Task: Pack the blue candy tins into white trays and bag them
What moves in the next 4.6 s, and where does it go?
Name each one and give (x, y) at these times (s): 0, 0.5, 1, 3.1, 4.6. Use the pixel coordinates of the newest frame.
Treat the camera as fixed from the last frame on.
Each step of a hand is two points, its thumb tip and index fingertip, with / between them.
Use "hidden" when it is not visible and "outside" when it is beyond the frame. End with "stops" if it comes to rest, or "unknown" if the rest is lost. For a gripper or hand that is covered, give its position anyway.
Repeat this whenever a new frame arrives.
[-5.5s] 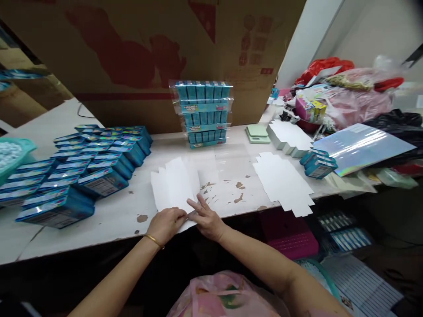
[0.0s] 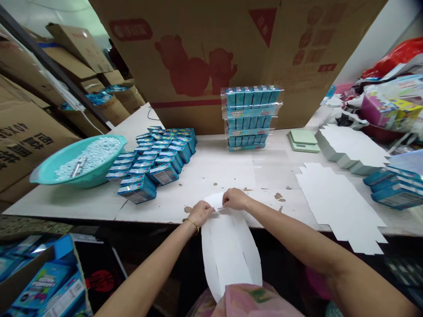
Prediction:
white and blue cardboard tray: (229, 248) (225, 247) (228, 252) (228, 247) (222, 197)
left hand: (214, 209)/(213, 215) (214, 209)/(210, 204) (210, 197)/(213, 204) (213, 208)/(212, 204) (219, 213)/(214, 214)
right hand: (226, 206)/(223, 206) (224, 206)/(225, 201) (218, 210)/(221, 209) (216, 206)/(220, 208) (232, 212)/(235, 208)

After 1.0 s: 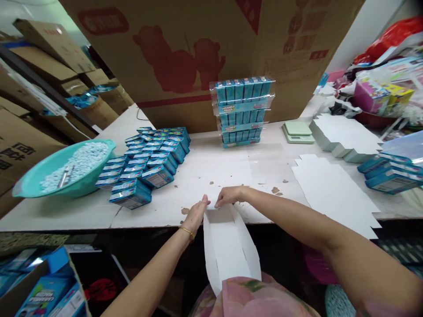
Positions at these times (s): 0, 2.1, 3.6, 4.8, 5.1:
white and blue cardboard tray: (229, 249) (228, 245) (220, 196) (221, 215) (220, 213)
left hand: (206, 197)/(211, 204) (211, 207)/(209, 204) (217, 212)/(212, 213) (203, 212)/(206, 210) (200, 210)/(204, 209)
right hand: (215, 210)/(218, 208) (214, 206)/(217, 207) (230, 210)/(233, 206) (230, 196)/(228, 195) (231, 191)/(227, 187)

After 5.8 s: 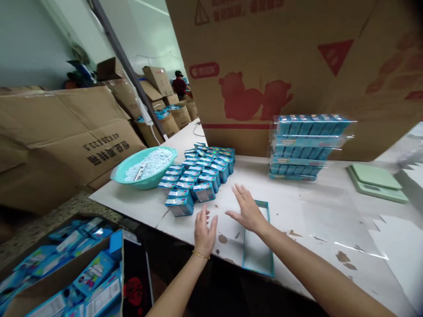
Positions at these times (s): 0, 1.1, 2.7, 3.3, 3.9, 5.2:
three blue candy tins: (206, 187) (215, 198) (259, 212) stops
three blue candy tins: (180, 202) (180, 202) (181, 202) (252, 260) (260, 271) (261, 247)
left hand: (215, 217)/(208, 205) (219, 206)/(206, 185) (173, 195)/(173, 189) unknown
right hand: (228, 212)/(232, 187) (224, 189)/(222, 181) (184, 196)/(188, 184) (274, 272)/(273, 240) (288, 293)/(283, 263) (245, 209)/(247, 189)

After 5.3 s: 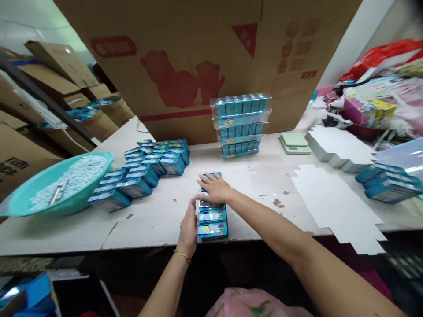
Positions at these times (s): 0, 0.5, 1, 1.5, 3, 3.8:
white and blue cardboard tray: (212, 214) (229, 226) stops
three blue candy tins: (211, 188) (224, 196) stops
three blue candy tins: (212, 219) (229, 233) stops
clear plastic bag: (268, 175) (266, 178) (254, 175) (229, 187) (222, 202) (211, 154)
right hand: (196, 192)/(196, 177) (266, 194)/(267, 184) (257, 177)/(257, 181) (229, 199)/(228, 195) (248, 204)/(248, 204) (232, 166)/(235, 163)

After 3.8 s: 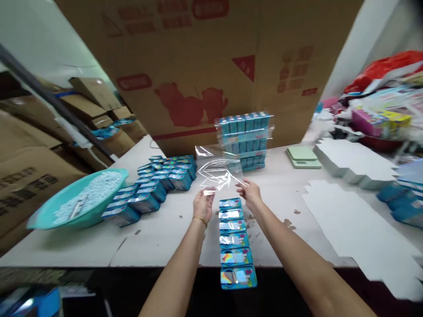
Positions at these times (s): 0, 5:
clear plastic bag: (219, 170) (226, 208)
left hand: (208, 188)/(210, 188) (212, 236)/(216, 241)
right hand: (239, 182)/(242, 179) (245, 232)/(247, 238)

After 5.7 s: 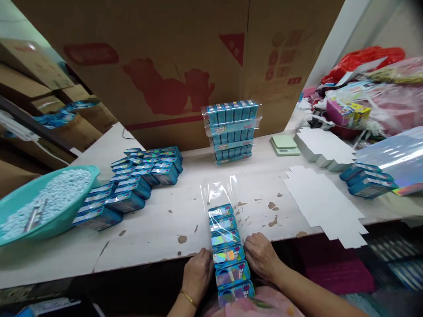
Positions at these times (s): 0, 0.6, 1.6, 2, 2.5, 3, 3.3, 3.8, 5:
white and blue cardboard tray: (229, 257) (229, 257) (229, 257) (209, 221) (205, 219) (209, 197) (222, 115) (231, 101) (245, 110)
three blue candy tins: (223, 225) (223, 225) (223, 225) (218, 198) (215, 199) (223, 172) (237, 95) (243, 88) (262, 94)
three blue candy tins: (233, 276) (233, 276) (233, 276) (196, 225) (190, 222) (186, 189) (200, 99) (215, 88) (230, 97)
clear plastic bag: (223, 216) (226, 226) (229, 243) (207, 214) (200, 215) (206, 179) (219, 89) (230, 84) (244, 98)
right hand: (247, 247)/(248, 254) (246, 245)/(248, 251) (257, 280)/(259, 284) (201, 258)/(202, 259) (232, 187)/(232, 188) (230, 151)/(235, 153) (256, 63)/(261, 71) (260, 56)/(259, 66) unknown

